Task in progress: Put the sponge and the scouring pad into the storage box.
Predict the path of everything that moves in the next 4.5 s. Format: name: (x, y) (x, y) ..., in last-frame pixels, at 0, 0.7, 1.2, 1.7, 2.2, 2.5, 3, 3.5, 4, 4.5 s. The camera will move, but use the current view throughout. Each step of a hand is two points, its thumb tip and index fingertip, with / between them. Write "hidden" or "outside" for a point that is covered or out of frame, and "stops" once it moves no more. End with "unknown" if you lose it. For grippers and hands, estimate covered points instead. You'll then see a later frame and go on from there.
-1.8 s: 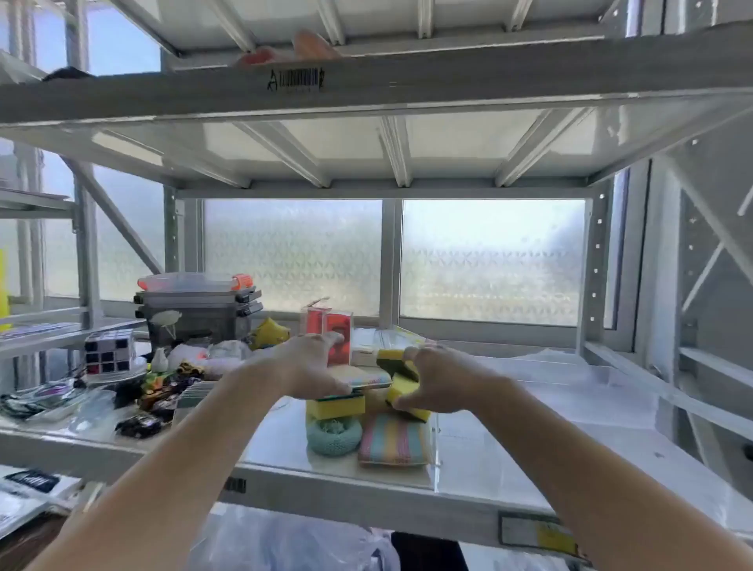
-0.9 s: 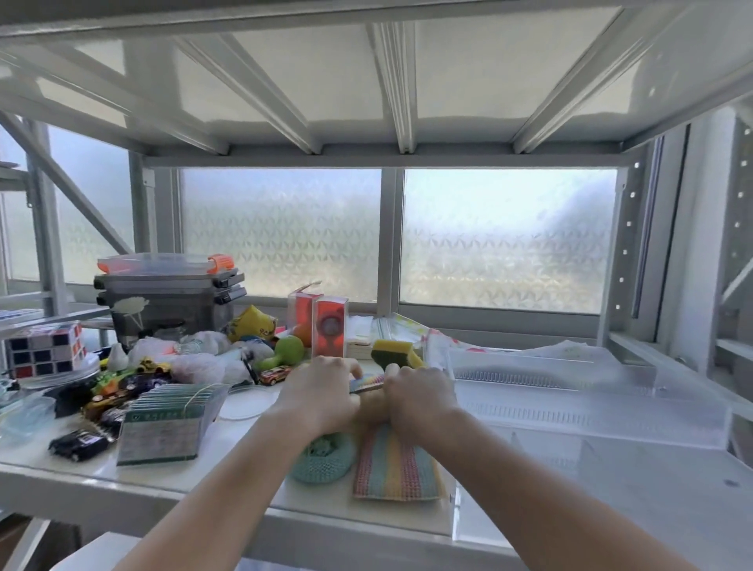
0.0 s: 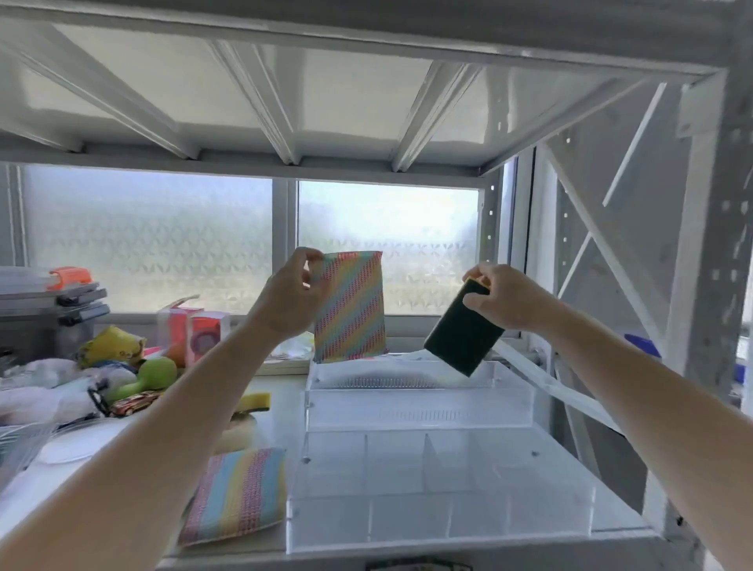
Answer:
diagonal rainbow-striped scouring pad: (349, 306) (367, 383) stops
yellow sponge with dark green scouring side: (466, 330) (473, 373) (477, 376) stops
pastel striped scouring pad: (235, 494) (235, 494) (235, 494) (235, 494) (235, 494) (235, 494) (232, 484) (208, 436) (205, 423) (347, 310)
rectangular yellow sponge with green backing: (149, 452) (149, 452) (149, 452) (149, 452) (149, 452) (149, 452) (142, 439) (142, 396) (138, 355) (198, 308)
teal mesh cleaning ball: (138, 498) (138, 498) (138, 498) (138, 498) (138, 498) (138, 498) (138, 498) (124, 462) (125, 478) (125, 478)
left hand: (327, 273)/(329, 261) (347, 348)/(344, 334) (350, 360)/(346, 340) (361, 339)/(362, 307) (203, 412)/(218, 363) (155, 490)/(174, 416) (125, 441)/(159, 401) (123, 396)/(143, 358) (119, 350)/(116, 322) (178, 295)/(166, 272)
right hand: (463, 298)/(461, 281) (449, 339)/(439, 341) (441, 354)/(447, 324) (385, 333)/(392, 298) (207, 458)/(232, 398) (171, 519)/(223, 486) (183, 495)/(237, 465) (183, 448)/(241, 415) (164, 438)/(238, 406) (317, 317)/(374, 283)

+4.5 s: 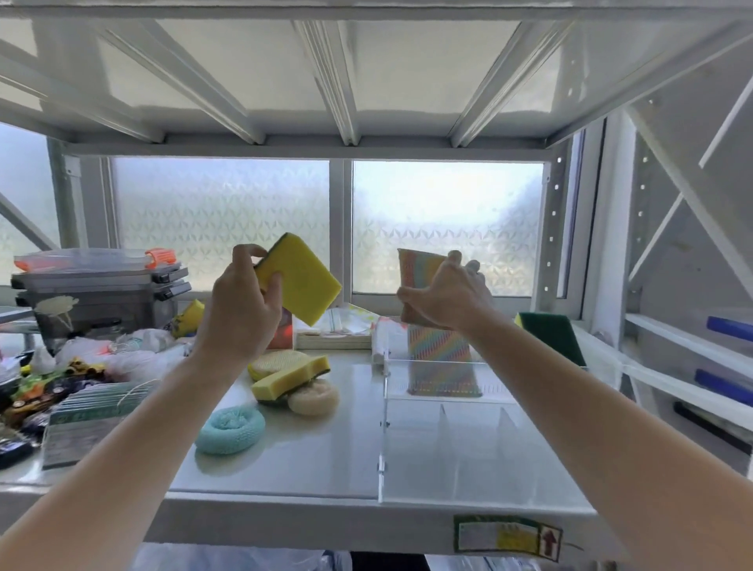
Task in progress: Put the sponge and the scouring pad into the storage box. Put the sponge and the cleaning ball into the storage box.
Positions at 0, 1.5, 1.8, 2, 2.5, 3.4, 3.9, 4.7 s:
pastel striped scouring pad: (424, 285) (440, 352) stops
rectangular yellow sponge with green backing: (299, 279) (402, 303) (513, 296) (565, 305) (564, 336) (554, 332) stops
wavy yellow and green sponge: (289, 379) (289, 379) (289, 379) (289, 379) (289, 379) (289, 379) (290, 371) (290, 305)
beige mesh cleaning ball: (313, 399) (313, 399) (313, 399) (313, 399) (313, 399) (313, 399) (312, 400) (332, 355)
left hand: (274, 268)/(263, 248) (381, 254)/(380, 249) (487, 250)/(486, 244) (539, 258)/(538, 255) (540, 296)/(534, 297) (321, 307)/(310, 292) (291, 385)/(276, 349) (286, 309)/(282, 295)
right hand: (395, 291)/(447, 259) (545, 358)/(565, 334) (609, 364)/(625, 345) (625, 368)/(642, 349) (613, 384)/(630, 360) (419, 337)/(434, 317) (300, 395)/(324, 380) (318, 354)/(346, 359)

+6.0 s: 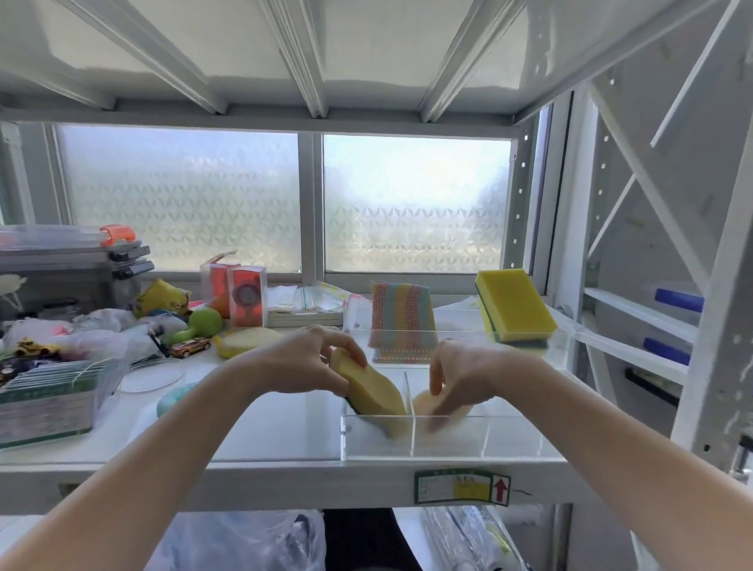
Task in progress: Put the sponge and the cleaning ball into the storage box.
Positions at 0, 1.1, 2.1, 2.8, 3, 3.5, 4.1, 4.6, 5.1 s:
teal mesh cleaning ball: (174, 400) (174, 400) (190, 398) (172, 346) (190, 308) (432, 307) (527, 379) (515, 401) (516, 406)
round yellow sponge: (246, 343) (246, 343) (239, 347) (223, 316) (249, 279) (473, 288) (572, 387) (567, 398) (569, 403)
left hand: (355, 393)/(375, 368) (185, 395)/(194, 338) (217, 406)/(209, 361) (203, 361)/(187, 325) (223, 334)/(205, 295) (464, 328)/(427, 286) (566, 383)/(524, 338) (555, 405)/(513, 366) (554, 406)/(509, 376)
right hand: (419, 422)/(430, 393) (202, 364)/(222, 335) (202, 358)/(252, 333) (182, 325)/(227, 296) (207, 288)/(250, 262) (465, 307)/(475, 267) (573, 406)/(552, 360) (545, 410)/(537, 372) (536, 401)/(533, 389)

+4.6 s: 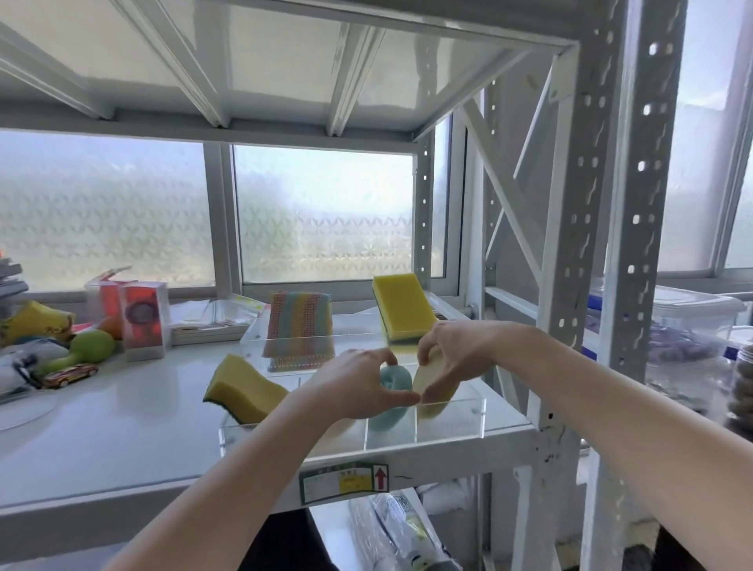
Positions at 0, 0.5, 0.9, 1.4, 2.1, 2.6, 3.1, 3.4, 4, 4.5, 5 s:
left hand: (425, 394)/(398, 363) (424, 395)/(396, 372) (405, 360)/(392, 321) (420, 401)/(406, 367) (423, 399)/(402, 368) (414, 397)/(399, 371) (372, 368)/(366, 327) (344, 408)/(346, 369) (360, 407)/(357, 385) (359, 393)/(355, 377) (371, 377)/(371, 371)
right hand: (416, 400)/(417, 366) (411, 392)/(416, 382) (446, 327)/(449, 312) (446, 352)/(463, 364) (443, 359)/(443, 352) (435, 355)/(440, 343) (393, 346)/(397, 310) (376, 400)/(362, 361) (383, 401)/(371, 376) (380, 391)/(369, 368) (385, 400)/(372, 370)

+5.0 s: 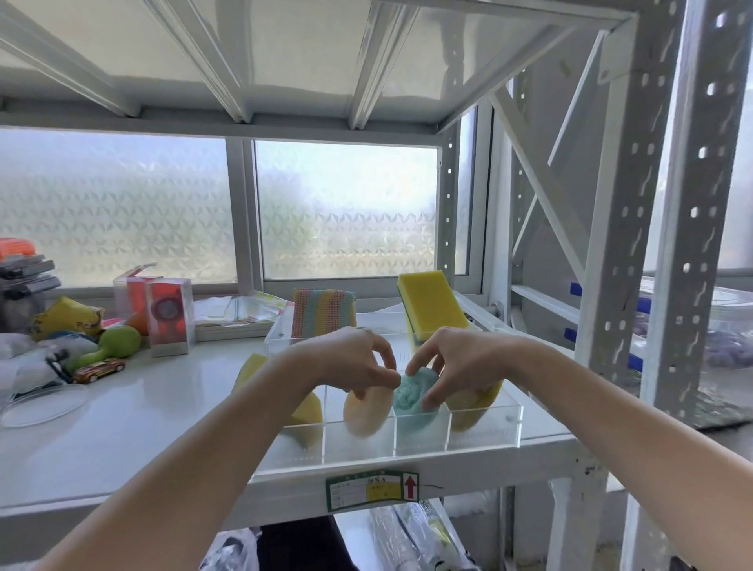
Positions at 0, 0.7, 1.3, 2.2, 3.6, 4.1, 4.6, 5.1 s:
wavy yellow and green sponge: (294, 407) (294, 407) (294, 407) (288, 396) (307, 399) stops
left hand: (400, 380)/(399, 374) (395, 406)/(386, 376) (388, 392)/(376, 360) (274, 394)/(283, 341) (327, 404)/(345, 352) (324, 410)/(343, 346) (330, 396)/(343, 339) (330, 361)/(326, 316)
right hand: (414, 404)/(399, 372) (415, 404)/(399, 372) (406, 394)/(391, 361) (342, 415)/(336, 383) (356, 412)/(345, 387) (357, 413)/(344, 388) (356, 406)/(346, 375) (353, 376)/(349, 349)

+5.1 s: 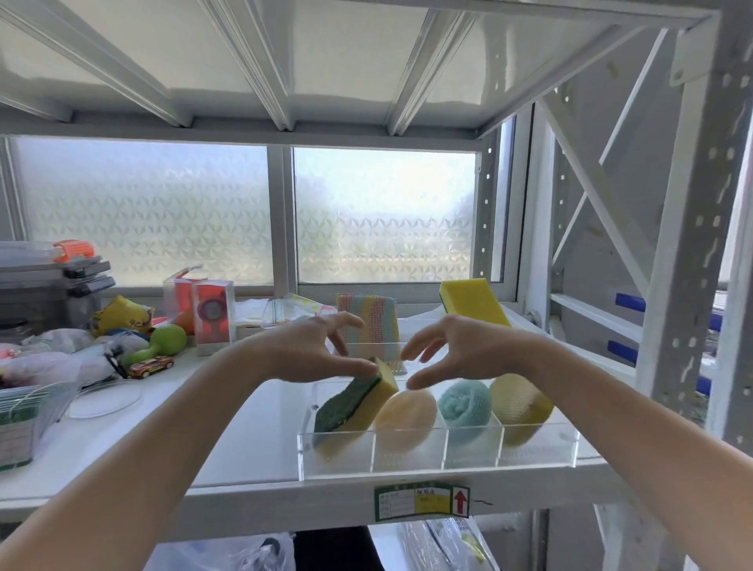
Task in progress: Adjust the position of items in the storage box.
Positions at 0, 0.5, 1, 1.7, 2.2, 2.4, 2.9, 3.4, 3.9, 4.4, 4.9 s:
pastel striped scouring pad: (368, 330) (368, 330) (366, 331) (361, 305) (365, 320) (365, 322) (364, 333) stops
left hand: (382, 368)/(372, 322) (355, 314)/(334, 295) (370, 332)/(354, 327) (354, 301)/(350, 273) (351, 318)/(366, 300) (348, 317)/(362, 302) (349, 324)/(358, 315) (339, 323)/(354, 317) (327, 320)/(340, 307) (324, 324)/(341, 310) (326, 321)/(338, 314)
right hand: (404, 384)/(396, 356) (356, 305)/(360, 272) (350, 316)/(361, 301) (373, 295)/(369, 287) (391, 322)/(384, 309) (392, 318)/(384, 322) (389, 315)/(385, 316) (395, 314)/(391, 310) (393, 322)/(387, 311) (387, 325)/(385, 322) (385, 324)/(385, 324)

